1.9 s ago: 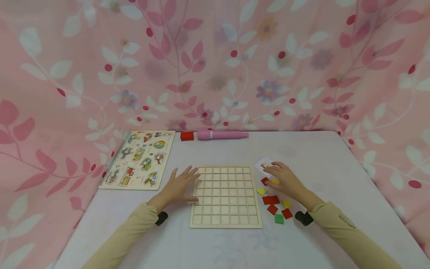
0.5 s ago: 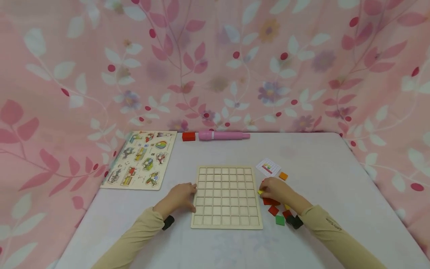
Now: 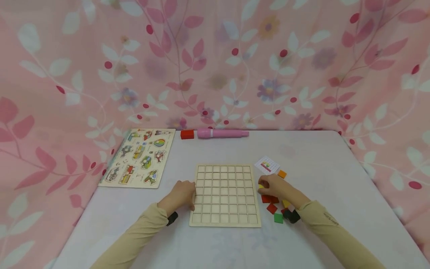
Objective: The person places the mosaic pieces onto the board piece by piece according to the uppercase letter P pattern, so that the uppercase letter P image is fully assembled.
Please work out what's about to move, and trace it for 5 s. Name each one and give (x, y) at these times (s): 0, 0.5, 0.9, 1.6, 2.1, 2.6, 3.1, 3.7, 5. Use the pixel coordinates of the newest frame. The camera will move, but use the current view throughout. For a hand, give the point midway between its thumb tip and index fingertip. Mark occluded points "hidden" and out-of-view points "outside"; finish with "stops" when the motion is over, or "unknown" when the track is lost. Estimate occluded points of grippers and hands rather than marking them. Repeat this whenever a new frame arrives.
yellow square tile: (261, 188) (261, 189) (262, 186) (253, 181) (244, 178) (237, 176) (231, 175) stops
right hand: (257, 190) (258, 191) (259, 189) (249, 183) (241, 180) (234, 177) (228, 177) (227, 177) (237, 169)

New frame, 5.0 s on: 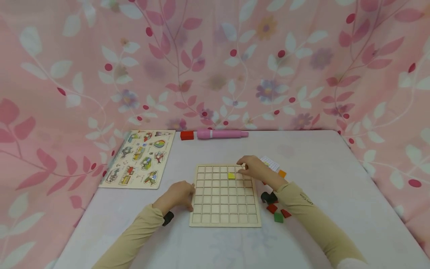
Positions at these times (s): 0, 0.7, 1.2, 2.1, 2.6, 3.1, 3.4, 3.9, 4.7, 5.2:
orange square tile: (282, 173) (282, 173) (282, 173) (281, 173) (281, 173) (283, 170) (279, 166) (265, 160) (229, 168) (224, 176)
right hand: (236, 169) (270, 170) (281, 171) (281, 175) (280, 176) (283, 172) (279, 167) (264, 162) (227, 170) (223, 177)

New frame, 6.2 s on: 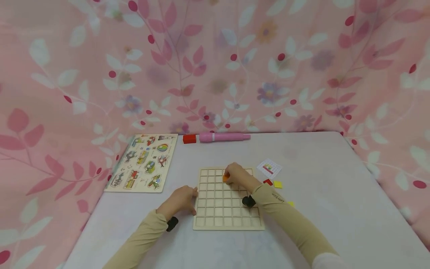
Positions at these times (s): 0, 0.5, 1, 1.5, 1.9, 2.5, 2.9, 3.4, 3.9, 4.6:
red square tile: (268, 182) (268, 182) (268, 182) (268, 182) (266, 183) (246, 176) (226, 174) (219, 178) stops
right hand: (224, 180) (240, 159) (261, 178) (265, 184) (265, 185) (244, 180) (224, 177) (217, 180) stops

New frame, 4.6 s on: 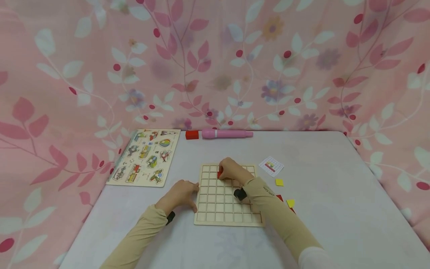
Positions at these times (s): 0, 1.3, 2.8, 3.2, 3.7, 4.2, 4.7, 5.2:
red square tile: (270, 199) (270, 199) (269, 195) (264, 188) (249, 179) (232, 179) (224, 184) (222, 183)
right hand: (219, 177) (269, 192) (268, 198) (262, 190) (245, 182) (228, 183) (222, 186) (221, 185)

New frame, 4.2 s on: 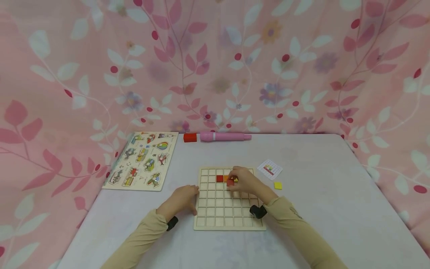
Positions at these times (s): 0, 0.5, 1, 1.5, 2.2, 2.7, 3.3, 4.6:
red square tile: (230, 182) (223, 187) (220, 186) stops
right hand: (227, 186) (220, 190) (219, 189) (218, 188) (217, 183) (228, 176) (258, 179) (275, 206)

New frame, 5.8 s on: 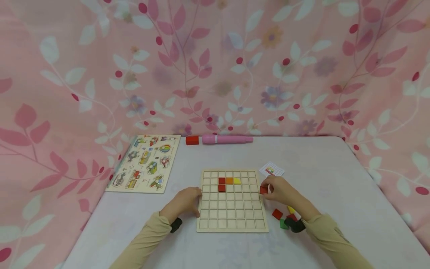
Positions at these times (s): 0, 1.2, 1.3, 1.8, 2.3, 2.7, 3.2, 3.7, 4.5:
red square tile: (263, 190) (227, 194) (225, 194) stops
right hand: (261, 192) (223, 195) (222, 196) (219, 197) (219, 197) (226, 189) (253, 185) (271, 209) (275, 216)

